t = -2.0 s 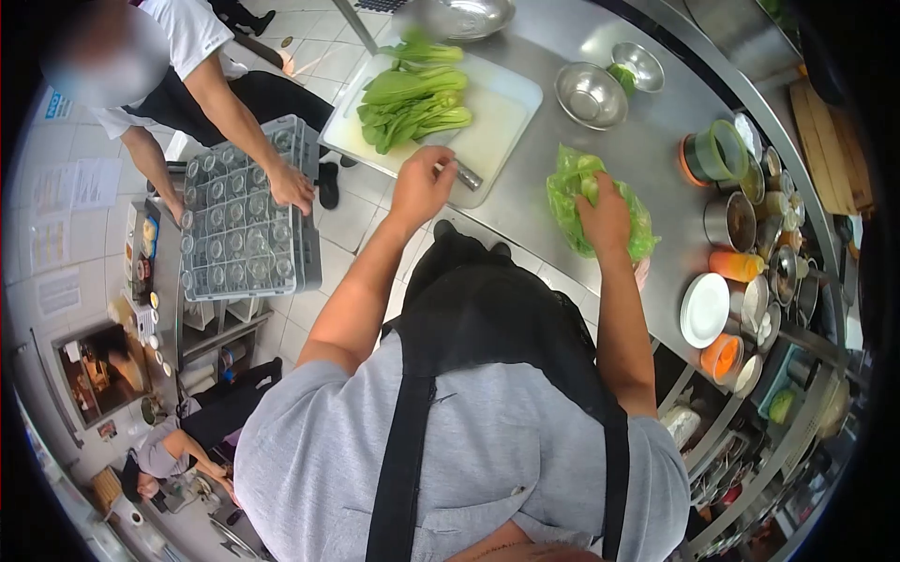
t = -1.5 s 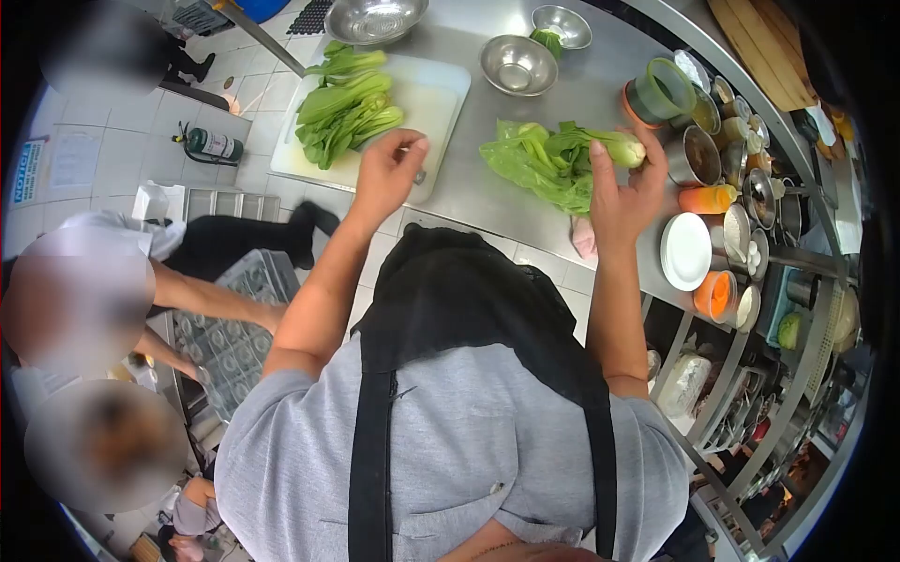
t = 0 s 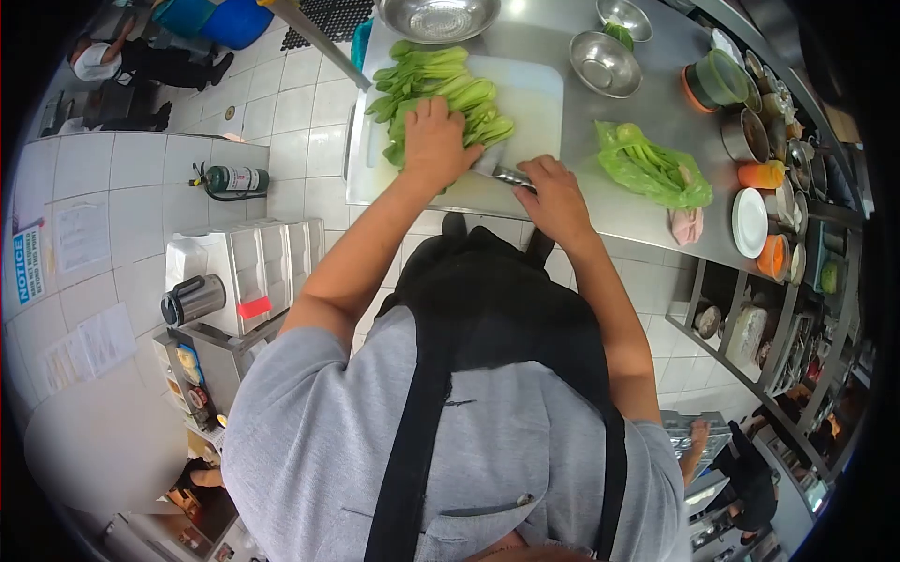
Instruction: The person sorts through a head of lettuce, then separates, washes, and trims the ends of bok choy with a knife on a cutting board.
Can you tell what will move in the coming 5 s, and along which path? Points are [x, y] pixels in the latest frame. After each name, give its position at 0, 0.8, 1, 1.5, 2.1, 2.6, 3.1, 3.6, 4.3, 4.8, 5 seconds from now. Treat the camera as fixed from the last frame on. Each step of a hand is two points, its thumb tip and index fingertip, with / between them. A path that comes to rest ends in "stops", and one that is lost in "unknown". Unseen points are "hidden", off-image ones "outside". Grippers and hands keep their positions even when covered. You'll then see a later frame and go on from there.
steel cleaver: [492, 166] [479, 169] [475, 170] [465, 172] stops
small bok choy head: hidden [386, 171] [322, 172] [234, 185] [248, 164] [219, 176] [259, 172] [287, 155] [250, 140] [252, 149] [253, 147]
single bok choy leaf: hidden hidden hidden hidden [260, 183] [281, 152] hidden hidden hidden hidden hidden
left hand: [472, 145]/[458, 126] [390, 182]/[385, 159] [327, 186]/[329, 169] [233, 179]/[241, 168] [252, 151]/[259, 135] [219, 161]/[234, 150] [258, 156]/[261, 143] [283, 152]/[288, 120] [251, 146]/[240, 115] [250, 144]/[241, 119] [238, 148]/[232, 122]
right hand: [519, 191]/[520, 172] [410, 167]/[401, 147] [341, 160]/[340, 150] [295, 115]/[295, 101] [249, 138]/[257, 128] [266, 112]/[270, 104] [201, 118]/[208, 108] [274, 135]/[288, 125] [249, 141]/[254, 133] [251, 142]/[259, 137] [230, 114]/[238, 114]

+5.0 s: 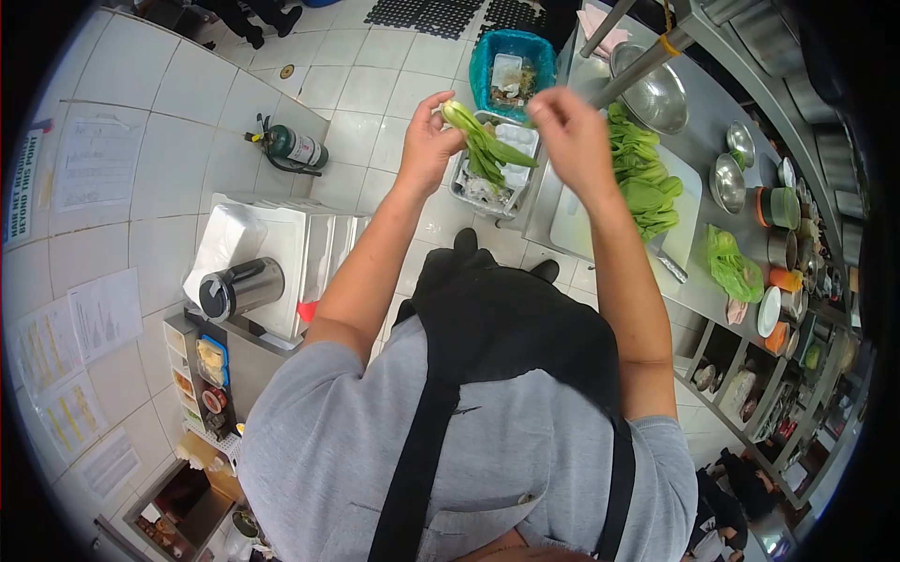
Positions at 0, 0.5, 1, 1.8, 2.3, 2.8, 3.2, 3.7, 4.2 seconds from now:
steel cleaver: [660, 254] [660, 254] [660, 251] [501, 157] [474, 146] [482, 131] [478, 136] [568, 144] [699, 256]
small bok choy head: [481, 143] [452, 162] [512, 166] [500, 178] [473, 208] [479, 158] [481, 154] [483, 151] [511, 184]
left hand: [462, 134]/[451, 94] [446, 134]/[433, 112] [524, 137]/[514, 122] [515, 174]/[515, 151] [501, 168]/[504, 162] [504, 155]/[502, 143] [499, 161]/[499, 149] [489, 142]/[482, 126] [519, 150]/[527, 141]
right hand: [537, 106]/[537, 111] [583, 196]/[584, 190] [665, 267]/[673, 256] [561, 209]/[563, 190] [542, 187]/[540, 161] [552, 189]/[550, 157] [555, 185]/[551, 156] [608, 206]/[614, 188] [677, 282]/[678, 286]

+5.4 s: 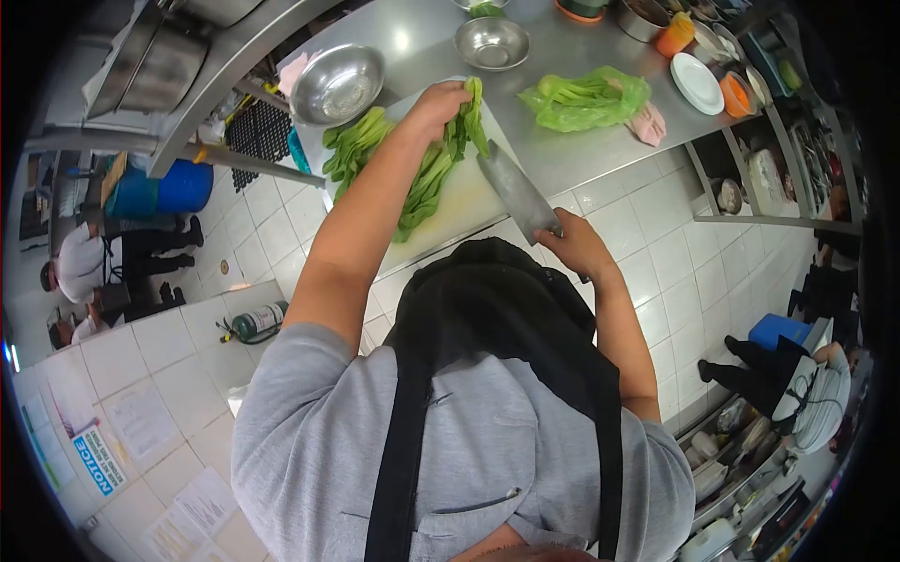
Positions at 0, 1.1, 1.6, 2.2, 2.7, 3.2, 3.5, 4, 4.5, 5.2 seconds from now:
steel cleaver: [517, 192] [452, 140] [454, 133] hidden hidden hidden hidden hidden hidden hidden
leafy bok choy head: hidden [333, 174] [231, 269] [165, 273] [139, 234] [126, 141] [147, 87] [158, 57] [165, 42] [162, 47]
left hand: [472, 95]/[479, 96] [285, 165]/[305, 144] [201, 271]/[205, 253] [157, 271]/[160, 257] [129, 237]/[131, 230] [126, 150]/[123, 149] [144, 103]/[142, 97] [150, 82]/[152, 81] [162, 40]/[166, 41] [146, 35]/[150, 35]
right hand: [539, 231]/[552, 220] [482, 193]/[477, 156] [479, 180]/[480, 156] [171, 287]/[170, 278] [146, 231]/[149, 228] [127, 149]/[131, 151] [149, 96]/[150, 98] [157, 62]/[158, 62] [162, 46]/[165, 45] [162, 43]/[166, 45]

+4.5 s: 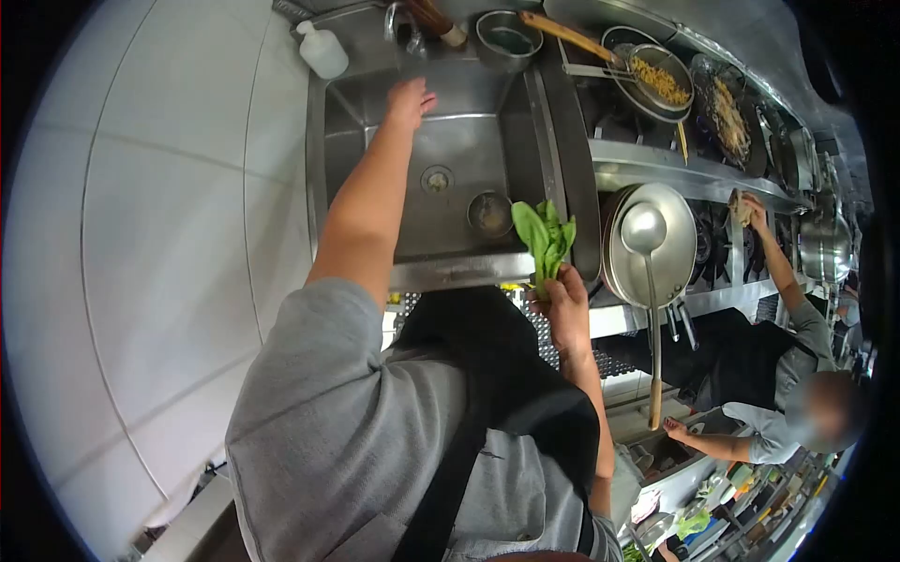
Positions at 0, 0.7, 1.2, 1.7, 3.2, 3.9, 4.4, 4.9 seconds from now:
leafy bok choy head: [544, 246] [410, 96] [417, 78] [420, 85] [416, 72] [440, 91] [414, 81] [443, 84]
left hand: [424, 77]/[422, 80] [404, 19]/[414, 32] [418, 69]/[425, 73] [430, 77]/[435, 78] [387, 70]/[392, 72] [411, 84]/[425, 82] [407, 71]/[416, 69] [396, 81]/[421, 77]
right hand: [549, 282]/[543, 265] [422, 89]/[423, 97] [427, 77]/[434, 81] [436, 80]/[438, 93] [434, 70]/[436, 71] [442, 87]/[446, 84] [422, 77]/[423, 74] [458, 74]/[461, 77]

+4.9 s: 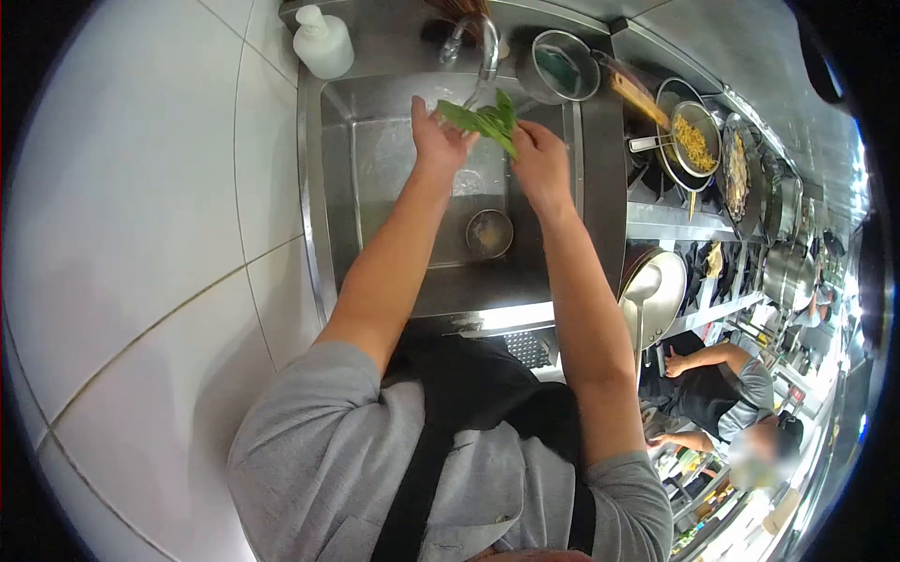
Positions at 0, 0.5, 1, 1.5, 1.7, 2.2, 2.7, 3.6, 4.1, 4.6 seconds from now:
leafy bok choy head: [487, 124] [481, 123] [532, 276] [596, 385] [585, 448] [487, 534] [469, 544] [549, 561] [596, 544] [614, 522]
left hand: [421, 101]/[452, 100] [459, 74]/[459, 80] [449, 71]/[426, 48] [447, 183]/[452, 168] [486, 265]/[498, 237] [572, 454]/[581, 451] [539, 524]/[545, 521] [547, 561]/[549, 561] [593, 546]/[597, 544] [612, 523]/[616, 521]
right hand: [516, 129]/[514, 125] [514, 136]/[508, 132] [552, 285]/[552, 274] [598, 407]/[594, 391] [582, 465]/[582, 451] [478, 537]/[481, 533] [464, 547]/[467, 544] outside [569, 548]/[569, 545] [609, 520]/[616, 517]

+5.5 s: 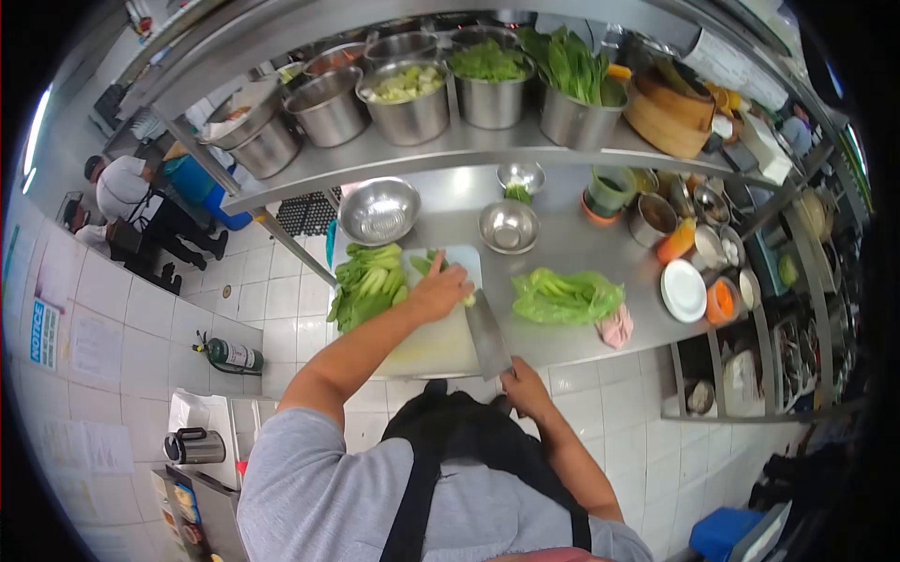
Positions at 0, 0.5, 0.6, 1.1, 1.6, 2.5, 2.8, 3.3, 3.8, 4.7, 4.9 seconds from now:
steel cleaver: [487, 334] [479, 330] [476, 323] [456, 328] [456, 326] [476, 328] [490, 351] [493, 357] [489, 347] [474, 335] [474, 334]
leafy bok choy head: [443, 280] [440, 295] [435, 295] [429, 290] [427, 288] [448, 291] [444, 292] [480, 228] [501, 241] stops
bok choy head: hidden hidden hidden hidden hidden hidden hidden hidden [392, 316] [428, 330] [429, 328]
left hand: [450, 294]/[460, 286] [441, 326]/[453, 311] [441, 322]/[451, 309] [440, 323]/[446, 311] [440, 325]/[446, 314] [453, 323]/[454, 314] [449, 316]/[455, 311] [494, 234]/[497, 229] [412, 311]/[416, 297] [452, 332]/[454, 320] [452, 332]/[454, 318]
right hand: [503, 371]/[506, 364] [490, 369]/[497, 362] [490, 361]/[497, 354] [482, 366]/[489, 364] [486, 364]/[492, 362] [498, 373]/[498, 360] [522, 397]/[523, 390] [520, 402]/[522, 395] [512, 387]/[519, 381] [493, 374]/[500, 371] [493, 376]/[499, 372]

